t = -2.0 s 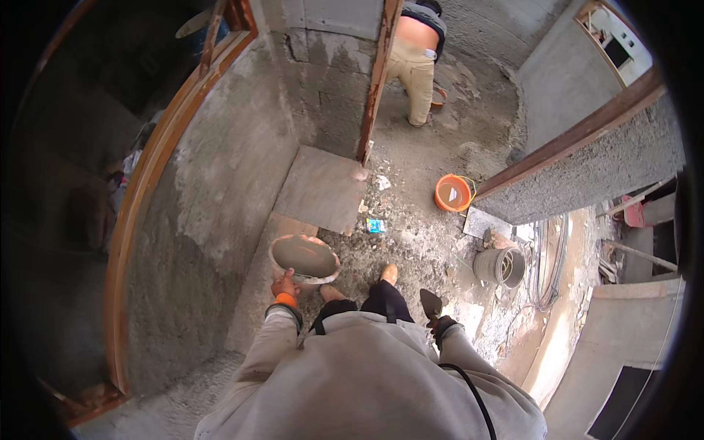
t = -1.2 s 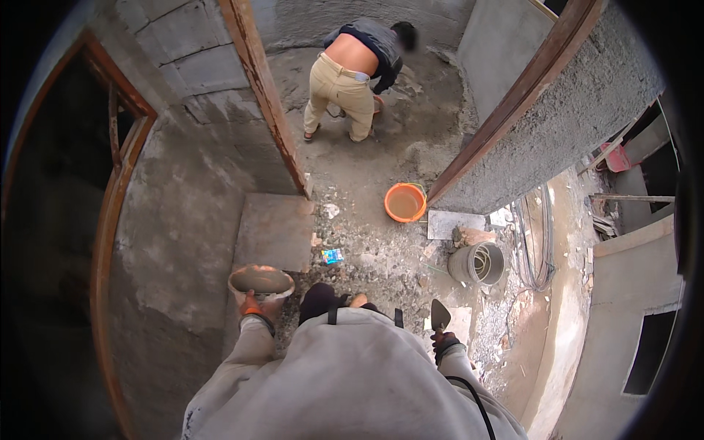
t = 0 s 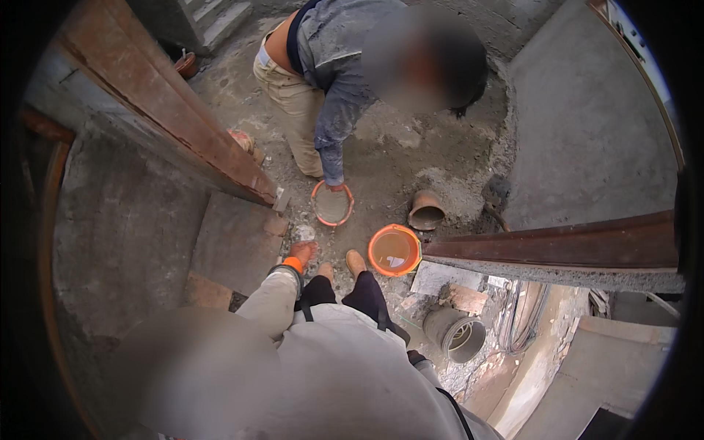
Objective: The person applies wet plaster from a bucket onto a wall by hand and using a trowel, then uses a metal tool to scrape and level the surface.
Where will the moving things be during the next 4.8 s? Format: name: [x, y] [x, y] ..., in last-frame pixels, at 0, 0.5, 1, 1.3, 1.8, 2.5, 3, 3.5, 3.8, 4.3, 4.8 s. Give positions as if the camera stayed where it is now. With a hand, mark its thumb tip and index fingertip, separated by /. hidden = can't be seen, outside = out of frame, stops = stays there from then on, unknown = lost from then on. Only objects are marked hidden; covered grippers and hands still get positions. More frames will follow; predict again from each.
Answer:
orange plaster bucket with wire handle: [332, 203] [332, 203] [332, 203] [332, 203] [332, 203] [332, 203] [254, 257] [242, 348] [270, 395] [311, 384] [267, 380]
metal trowel with wooden handle: [409, 341] [429, 301] [449, 269] [318, 252] [286, 243] [275, 251] [282, 230] [240, 264] [237, 350] [153, 334] [233, 374]
left hand: [315, 243]/[316, 243] [305, 268]/[294, 281] [298, 290]/[289, 299] [311, 317]/[305, 323] [281, 313]/[278, 317] [297, 327]/[299, 330] [257, 252]/[260, 254] [245, 354]/[246, 351] [272, 409]/[274, 402] [293, 414]/[294, 409] [266, 400]/[266, 395]
right hand: [401, 348]/[399, 355] [440, 314]/[442, 317] [454, 279]/[457, 281] [328, 265]/[329, 261] [299, 250]/[303, 245] [292, 244]/[291, 242] [303, 227]/[303, 222] [259, 257]/[255, 252] [242, 333]/[235, 331] [155, 324]/[156, 322] [223, 361]/[222, 364]

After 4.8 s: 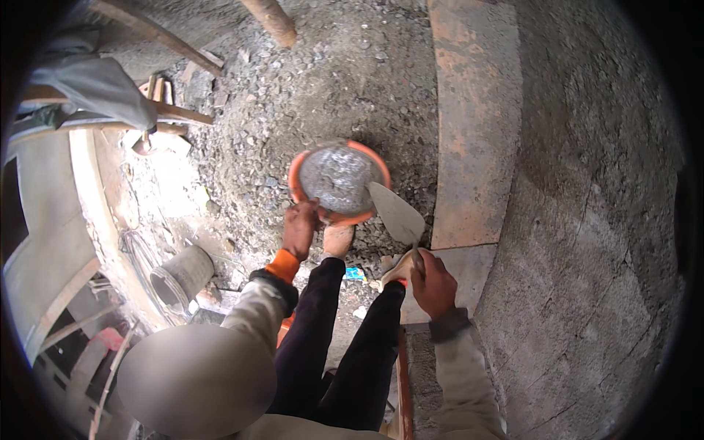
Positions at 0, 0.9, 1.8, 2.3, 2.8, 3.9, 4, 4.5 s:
orange plaster bucket with wire handle: [339, 183] [335, 182] [372, 187] [343, 185] [328, 179] [328, 200] [338, 219] [420, 289]
metal trowel with wooden handle: [400, 218] [332, 229] [372, 195] [334, 221] [553, 263] [358, 254] [467, 244] [422, 286]
left hand: [313, 200]/[318, 218] [275, 205]/[277, 202] [325, 198]/[326, 190] [287, 207]/[291, 199] [303, 208]/[305, 203] [306, 239]/[306, 232] [312, 249]/[311, 245] [373, 300]/[377, 280]
right hand: [418, 268]/[423, 251] [375, 265]/[375, 248] [367, 221]/[373, 212] [363, 260]/[367, 242] [532, 300]/[534, 292] [399, 291]/[400, 278] [480, 283]/[478, 277] [444, 320]/[454, 307]

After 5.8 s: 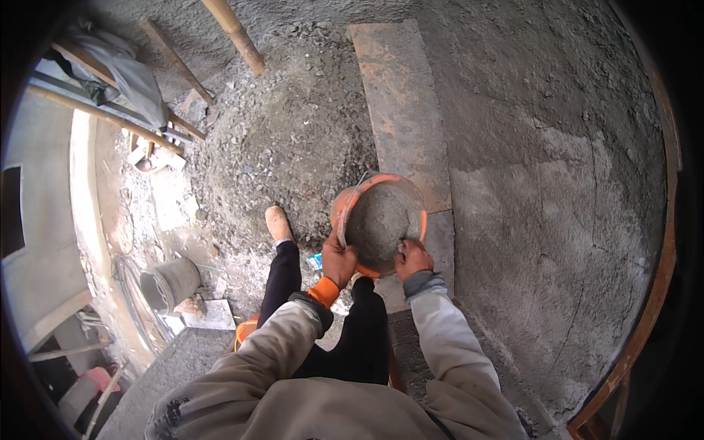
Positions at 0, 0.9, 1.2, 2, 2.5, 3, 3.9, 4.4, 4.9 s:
orange plaster bucket with wire handle: [380, 225] [340, 227] [385, 237] [375, 246] [373, 215] [341, 218] [373, 218] [336, 220] [391, 210]
metal trowel with wooden handle: [387, 229] [442, 219] [391, 244] [449, 258] [372, 227] [492, 201] [371, 225] [510, 205] [382, 228]
left hand: [350, 243]/[349, 220] [312, 255]/[312, 237] [347, 264]/[347, 241] [343, 268]/[344, 245] [342, 240]/[343, 227] [322, 234]/[323, 227] [347, 236]/[347, 224] [314, 234]/[315, 219] [361, 230]/[363, 200]
right hand: [402, 256]/[406, 243] [476, 276]/[478, 259] [410, 283]/[416, 269] [487, 298]/[489, 283] [394, 270]/[399, 256] [486, 238]/[489, 232] [387, 260]/[392, 247] [505, 251]/[509, 241] [390, 254]/[394, 241]

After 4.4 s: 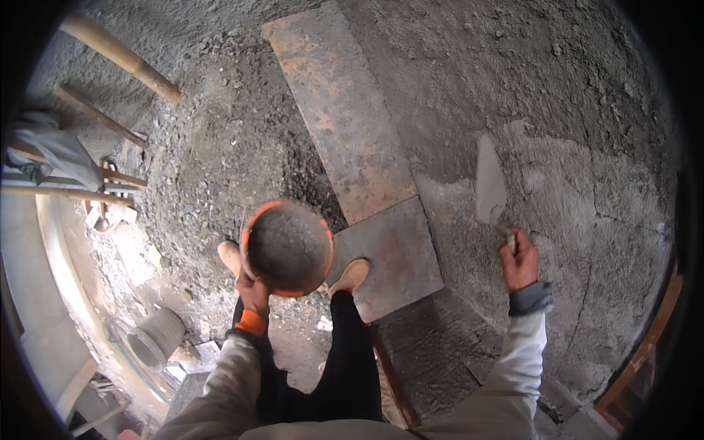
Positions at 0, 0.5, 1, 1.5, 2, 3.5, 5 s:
orange plaster bucket with wire handle: [287, 247] [337, 229] [322, 244] [308, 255] [287, 242] [341, 309] [292, 327]
metal trowel with wooden handle: [491, 187] [340, 246] [325, 268] [532, 221] [348, 260] [383, 316] [625, 293]
left hand: [266, 269]/[263, 253] [308, 260]/[301, 226] [289, 274]/[286, 259] [277, 281]/[276, 260] [256, 288]/[258, 235] [305, 326]/[303, 303] [263, 347]/[258, 327]
right hand: [494, 246]/[497, 231] [355, 275]/[358, 258] [370, 316]/[370, 293] [534, 302]/[536, 282] [356, 315]/[366, 300] [406, 358]/[411, 343] [598, 351]/[603, 331]

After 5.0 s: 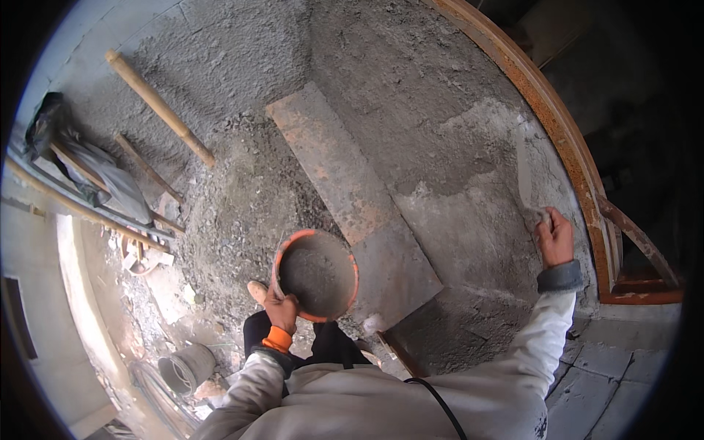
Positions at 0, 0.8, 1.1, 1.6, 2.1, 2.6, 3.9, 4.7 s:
orange plaster bucket with wire handle: [315, 275] [286, 191] [266, 126] [289, 78] [312, 98] [296, 40] [356, 55] [329, 40]
metal trowel with wooden handle: [529, 176] [293, 204] [285, 177] [281, 90] [364, 203] [316, 367] [346, 51] [447, 214]
left hand: [295, 293]/[292, 277] [256, 205]/[256, 177] [228, 149]/[242, 116] [248, 85]/[245, 79] [287, 76]/[283, 78] [288, 22]/[288, 21] [353, 28]/[363, 28] [328, 19]/[330, 16]
right hand: [537, 224]/[537, 214] [304, 236]/[311, 229] [294, 204]/[295, 204] [260, 140]/[261, 138] [309, 214]/[329, 200] [364, 306]/[358, 315] [304, 57]/[317, 56] [399, 147]/[411, 169]

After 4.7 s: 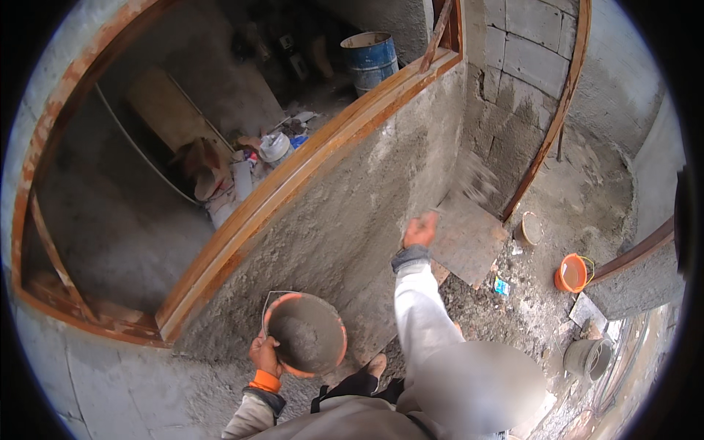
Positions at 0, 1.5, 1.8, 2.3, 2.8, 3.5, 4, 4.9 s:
orange plaster bucket with wire handle: [305, 333] [340, 279] [308, 321] [329, 315] [356, 256] [371, 262] [318, 303] [448, 244]
metal trowel with wooden handle: [468, 185] [414, 251] [522, 229] [370, 304] [370, 243] [351, 273] [517, 231] [433, 258]
left hand: [276, 341]/[270, 339] [302, 287]/[303, 283] [274, 330]/[272, 326] [297, 324]/[294, 315] [321, 265]/[315, 272] [325, 271]/[315, 279] [280, 307]/[283, 298] [414, 251]/[415, 240]
right hand: [423, 234]/[436, 221] [428, 297]/[414, 276] [471, 236]/[488, 228] [385, 332]/[383, 312] [386, 308]/[391, 288] [392, 312]/[364, 306] [499, 279]/[497, 254] [468, 287]/[461, 274]

